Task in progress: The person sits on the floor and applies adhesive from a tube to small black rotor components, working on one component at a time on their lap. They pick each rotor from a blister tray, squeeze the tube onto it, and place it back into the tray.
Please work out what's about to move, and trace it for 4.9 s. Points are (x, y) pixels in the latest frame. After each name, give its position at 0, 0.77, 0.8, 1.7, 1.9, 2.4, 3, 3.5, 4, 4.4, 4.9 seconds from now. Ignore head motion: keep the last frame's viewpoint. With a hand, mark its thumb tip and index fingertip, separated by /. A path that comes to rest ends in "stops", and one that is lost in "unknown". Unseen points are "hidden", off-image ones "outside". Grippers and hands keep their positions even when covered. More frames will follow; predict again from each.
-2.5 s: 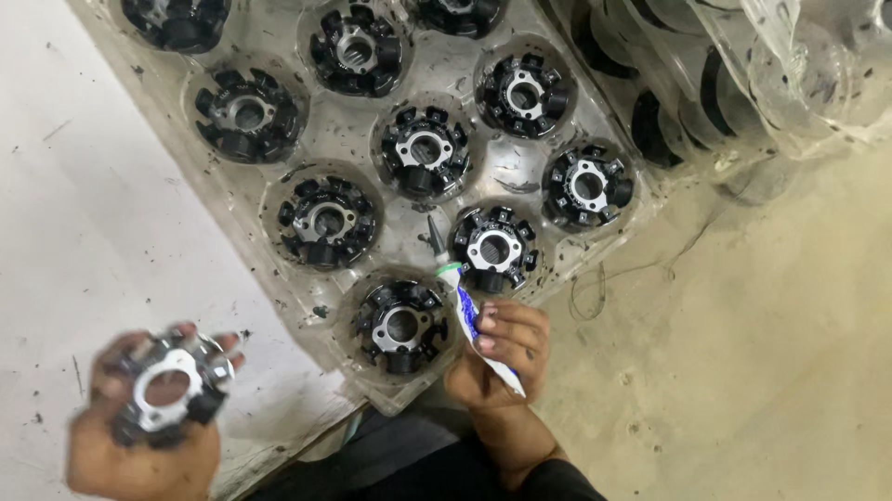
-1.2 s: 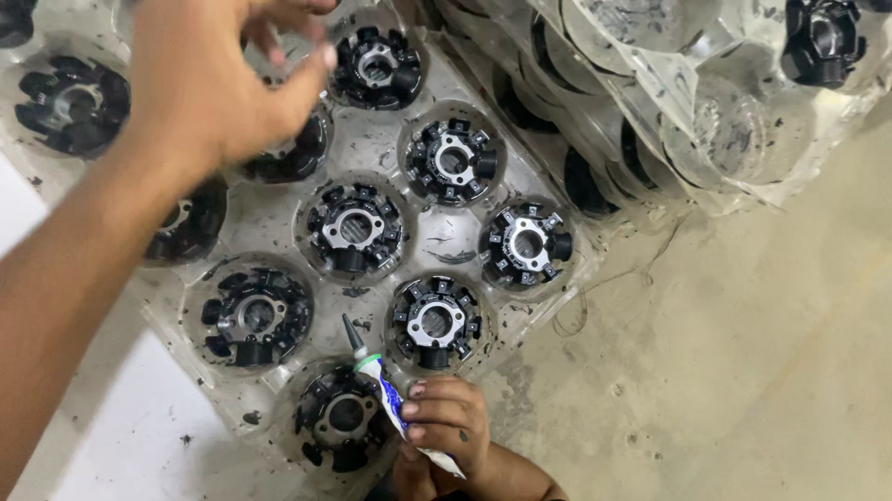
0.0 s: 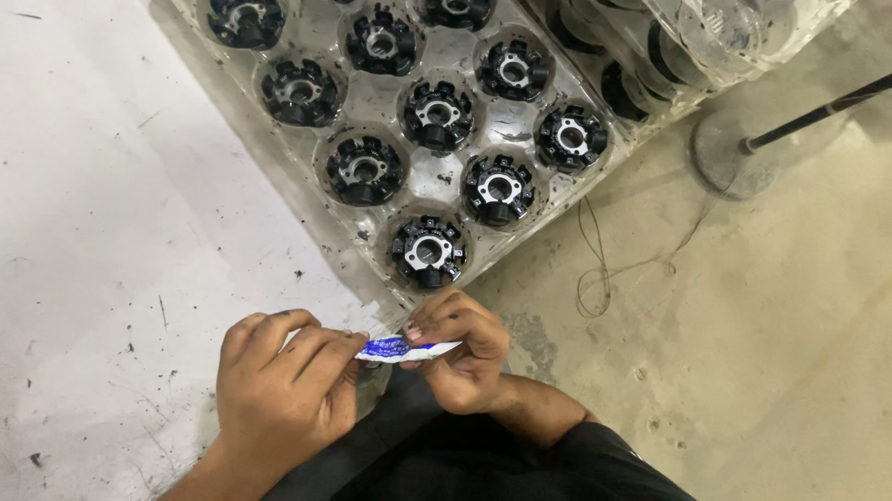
blue and white adhesive tube: (394, 349) (348, 383) (347, 384) (459, 283) (497, 260) (525, 252) (549, 290) (520, 311) (497, 325) stops
left hand: (349, 358)/(361, 333) (303, 383)/(324, 372) (301, 383)/(322, 371) (278, 380)/(243, 353) (274, 373)/(256, 344) (329, 336)/(330, 307) (324, 332)/(324, 302) (353, 143)/(363, 130) (398, 91)/(413, 72) (389, 118)/(391, 103) (383, 144)/(382, 118)
right hand: (402, 351)/(423, 341) (347, 385)/(354, 377) (345, 386)/(353, 377) (507, 271)/(502, 248) (545, 242)/(540, 218) (549, 258)/(563, 239) (564, 291)/(571, 274) (538, 304)/(530, 293) (460, 329)/(490, 316) (457, 322)/(485, 312) (455, 326)/(483, 316)

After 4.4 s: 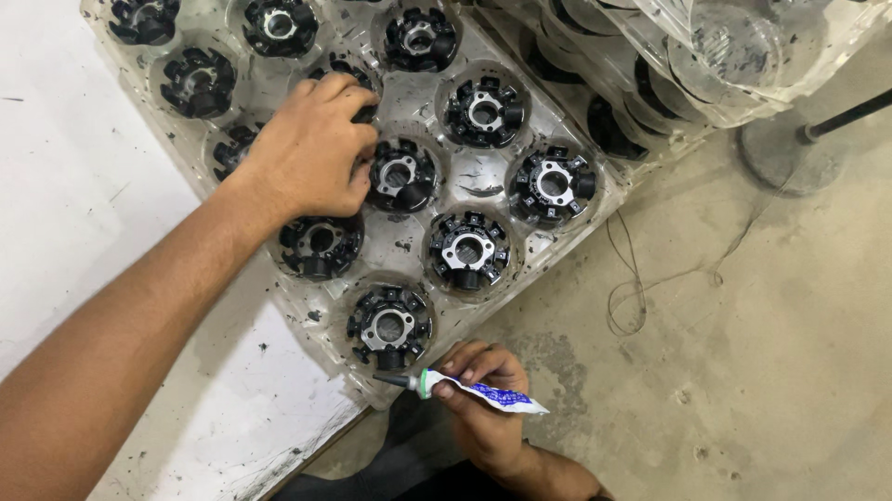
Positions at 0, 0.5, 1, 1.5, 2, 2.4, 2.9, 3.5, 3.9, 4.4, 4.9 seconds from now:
blue and white adhesive tube: (477, 392) (474, 402) (474, 400) (469, 407) (484, 411) (479, 421) (441, 466) outside outside outside outside
black rotor with metal hub: (397, 174) (397, 175) (399, 177) (399, 175) (391, 184) (273, 389) outside outside outside outside outside
left hand: (357, 170)/(357, 154) (352, 199)/(349, 171) (355, 196)/(376, 171) (369, 205)/(385, 178) (413, 216)/(388, 179) (223, 376)/(281, 341) outside/(140, 405) outside/(181, 452) outside/(178, 455) outside/(196, 452) outside/(211, 456)
right hand: (438, 394)/(469, 382) (435, 401)/(465, 390) (435, 399)/(463, 390) (430, 405)/(455, 393) (444, 410)/(472, 400) (468, 427)/(480, 402) (393, 480)/(430, 449) outside outside outside outside

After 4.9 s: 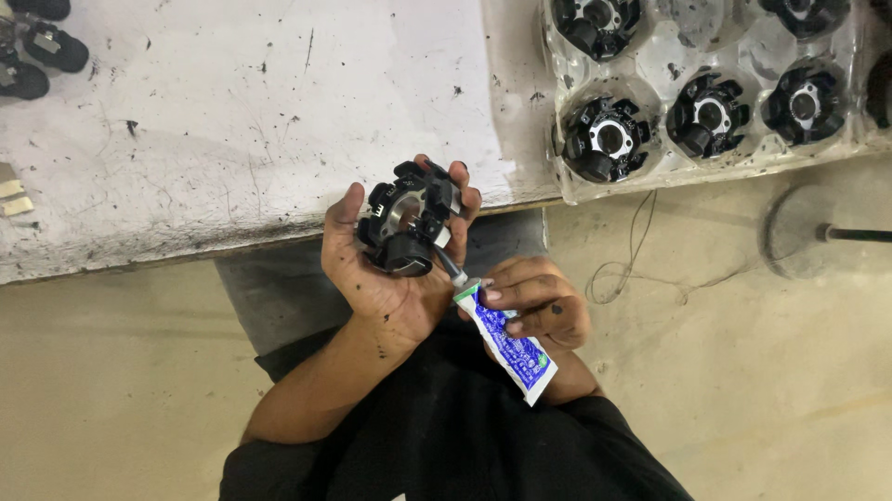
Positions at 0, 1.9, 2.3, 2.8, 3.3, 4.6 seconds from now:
blue and white adhesive tube: (505, 338) (596, 298) (562, 308) (549, 308) (557, 308) (620, 306)
black rotor with metal hub: (407, 217) outside stops
black rotor with metal hub: (708, 116) (708, 116) (708, 116) (686, 127) (689, 120) (537, 238)
right hand: (465, 320)/(518, 319) (572, 272)/(602, 283) (535, 280)/(565, 289) (522, 282)/(549, 289) (530, 278)/(559, 286) (603, 282)/(627, 295)

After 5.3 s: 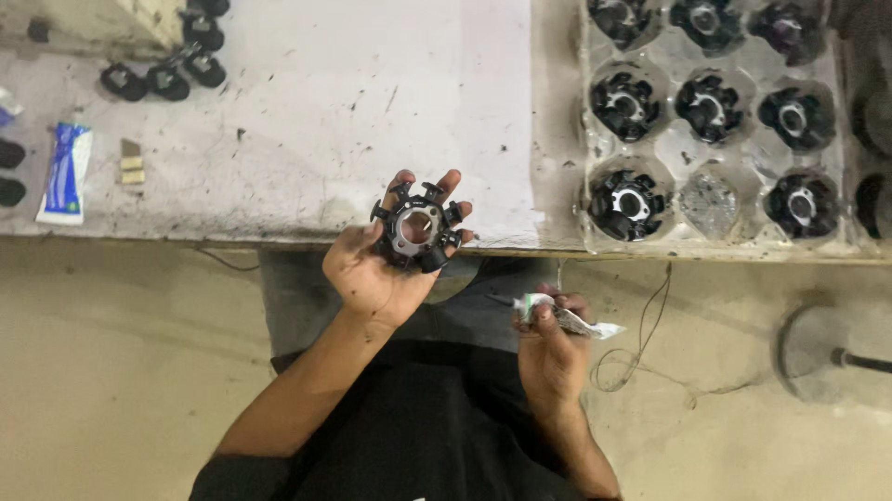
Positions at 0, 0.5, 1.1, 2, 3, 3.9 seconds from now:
blue and white adhesive tube: (562, 317) (558, 368) (519, 367) (527, 383) (720, 424) (692, 353)
black rotor with metal hub: (417, 225) (401, 232) (402, 242) (402, 239) (554, 228) (719, 204)
left hand: (369, 222)/(412, 178) (347, 210)/(395, 190) (350, 211)/(405, 200) (357, 208)/(407, 199) (536, 167)/(585, 188) (707, 197)/(732, 187)
right hand: (546, 311)/(563, 303) (514, 336)/(550, 344) (472, 333)/(519, 350) (497, 366)/(538, 375) (720, 420)/(725, 411) (685, 336)/(689, 343)

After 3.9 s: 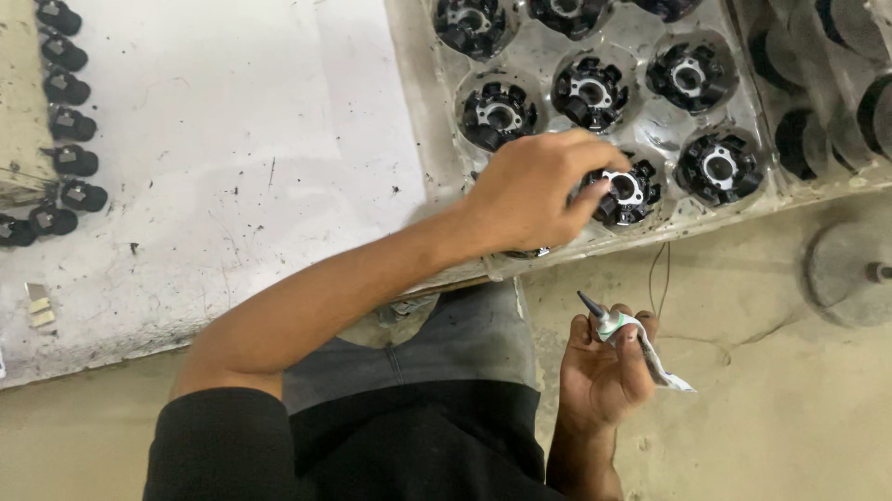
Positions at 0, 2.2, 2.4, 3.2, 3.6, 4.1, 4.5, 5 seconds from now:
blue and white adhesive tube: (641, 348) (558, 310) (557, 313) (527, 320) (531, 327) (517, 328) (510, 325) (506, 329)
black rotor with metal hub: (471, 21) hidden (458, 15) (385, 255) (364, 279) (349, 249) (352, 272) (345, 290)
right hand: (630, 331)/(636, 337) (539, 291)/(560, 304) (537, 293)/(558, 305) (508, 302)/(530, 313) (511, 307)/(534, 317) (495, 312)/(522, 317) (489, 314)/(509, 307) (484, 319)/(500, 310)

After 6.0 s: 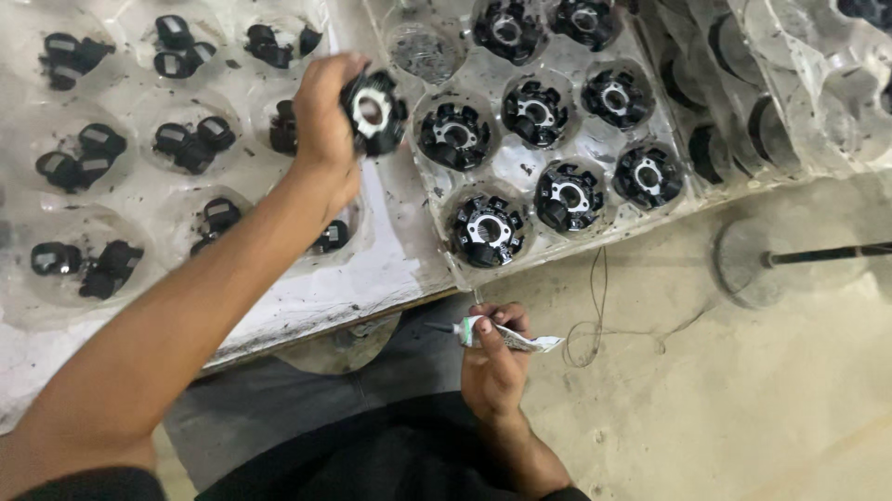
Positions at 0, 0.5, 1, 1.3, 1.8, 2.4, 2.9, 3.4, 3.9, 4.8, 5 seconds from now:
blue and white adhesive tube: (503, 335) (534, 333) (502, 333) (400, 366) (313, 403) (359, 389) (442, 312) outside outside outside outside
black rotor with metal hub: (372, 110) (445, 43) (424, 44) (424, 44) (424, 44) (424, 44) (424, 44) (424, 44) hidden hidden hidden
clear blister tray of small black coils: (174, 146) (174, 146) (174, 146) (174, 146) (174, 146) (174, 146) (174, 146) (142, 24) (141, 23) outside outside
left hand: (347, 54)/(362, 58) (436, 13)/outside (278, 239)/(277, 206) (297, 389)/(279, 350) (321, 410)/(297, 402) (356, 405)/(339, 391) (315, 343)/(300, 311) (258, 344)/(232, 336) (294, 322)/(272, 325) (21, 360)/outside outside
right hand: (487, 327)/(501, 317) (516, 320)/(531, 311) (465, 324)/(478, 313) (357, 365)/(368, 347) (324, 406)/(318, 387) (361, 398)/(366, 388) (414, 309)/(406, 287) outside outside outside outside

